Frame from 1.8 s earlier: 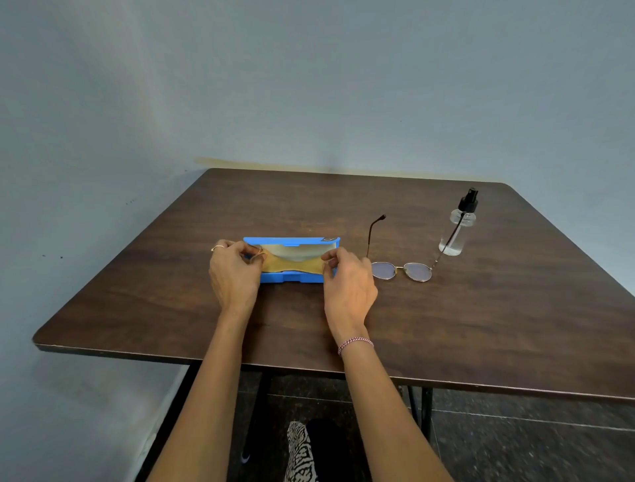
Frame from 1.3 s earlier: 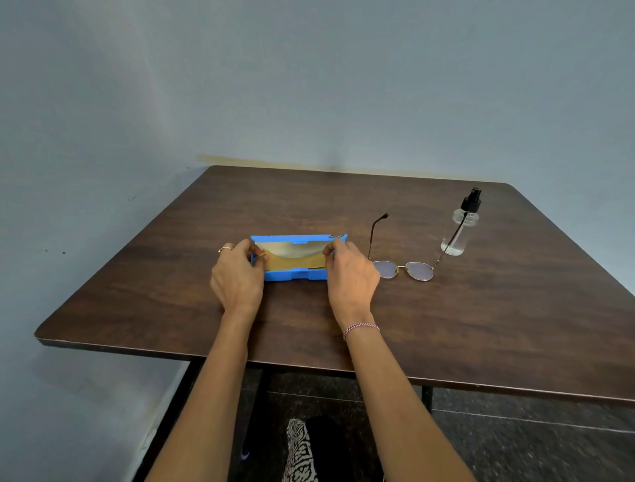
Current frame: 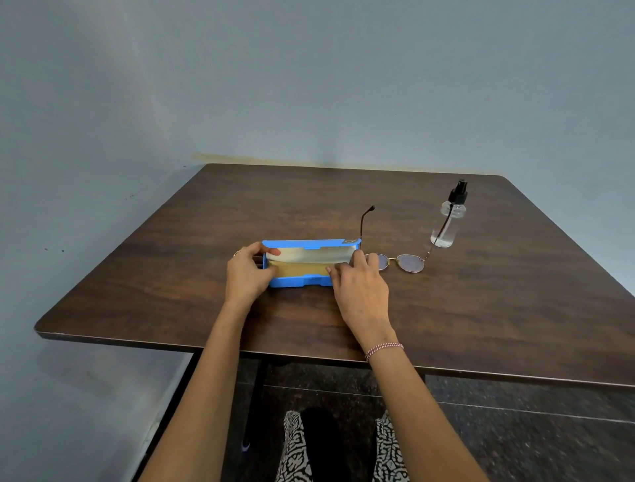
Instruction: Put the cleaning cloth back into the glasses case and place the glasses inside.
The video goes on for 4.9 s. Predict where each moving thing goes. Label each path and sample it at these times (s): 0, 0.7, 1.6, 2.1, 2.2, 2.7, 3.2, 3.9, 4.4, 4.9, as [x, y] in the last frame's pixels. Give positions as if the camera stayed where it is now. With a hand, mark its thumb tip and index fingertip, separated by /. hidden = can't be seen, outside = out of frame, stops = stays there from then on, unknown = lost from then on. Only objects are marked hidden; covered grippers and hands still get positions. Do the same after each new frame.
yellow cleaning cloth: [302, 269] [302, 269] [320, 272] stops
metal-framed eyeglasses: [393, 260] [393, 260] [393, 260] [394, 259] [397, 252] [422, 241] [404, 239] [394, 251] [358, 256] [320, 261]
left hand: [271, 267]/[280, 254] [273, 259]/[275, 254] [357, 220]/[346, 205] [364, 212]/[364, 218] [366, 207]/[369, 214] [391, 211]/[383, 186] [368, 221]/[369, 209] [353, 241]/[361, 225] [318, 248]/[318, 236] [283, 266]/[282, 252]
right hand: [330, 264]/[342, 267] [330, 263]/[339, 263] [455, 230]/[459, 228] [441, 242]/[437, 236] [447, 237]/[441, 233] [486, 219]/[480, 212] [469, 214]/[477, 208] [427, 235]/[430, 227] [412, 245]/[393, 239] [362, 264]/[363, 243]

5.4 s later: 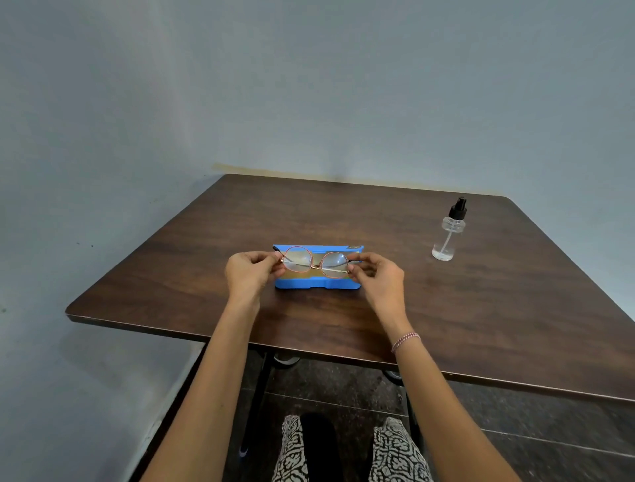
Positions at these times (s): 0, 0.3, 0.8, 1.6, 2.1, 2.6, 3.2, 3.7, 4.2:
left hand: [277, 255]/[279, 258] [281, 268]/[285, 265] [285, 271]/[288, 268] [285, 261]/[292, 258] [295, 263]/[294, 259] [295, 264]/[294, 262] [297, 237]/[292, 222] [293, 250]/[293, 242] [295, 261]/[282, 257]
right hand: [352, 268]/[349, 260] [351, 271]/[347, 255] [361, 273]/[347, 259] [365, 276]/[356, 266] [351, 265]/[351, 264] [351, 266]/[353, 266] [348, 247]/[352, 226] [352, 257]/[350, 250] [349, 267]/[361, 256]

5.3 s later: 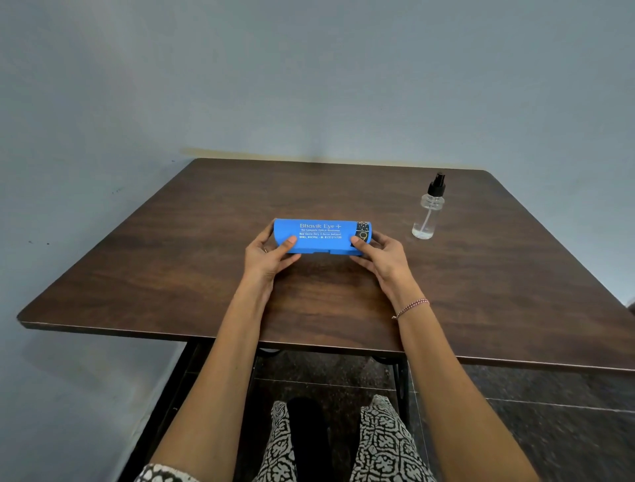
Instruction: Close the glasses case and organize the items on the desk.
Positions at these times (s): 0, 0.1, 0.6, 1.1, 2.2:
left hand: [295, 239]/[279, 224] [295, 239]/[278, 224] [306, 226]/[291, 219] [306, 228]/[290, 225] [415, 225]/[413, 207]
right hand: [352, 241]/[361, 233] [351, 241]/[360, 234] [359, 227]/[370, 222] [358, 227]/[368, 225] [419, 223]/[442, 211]

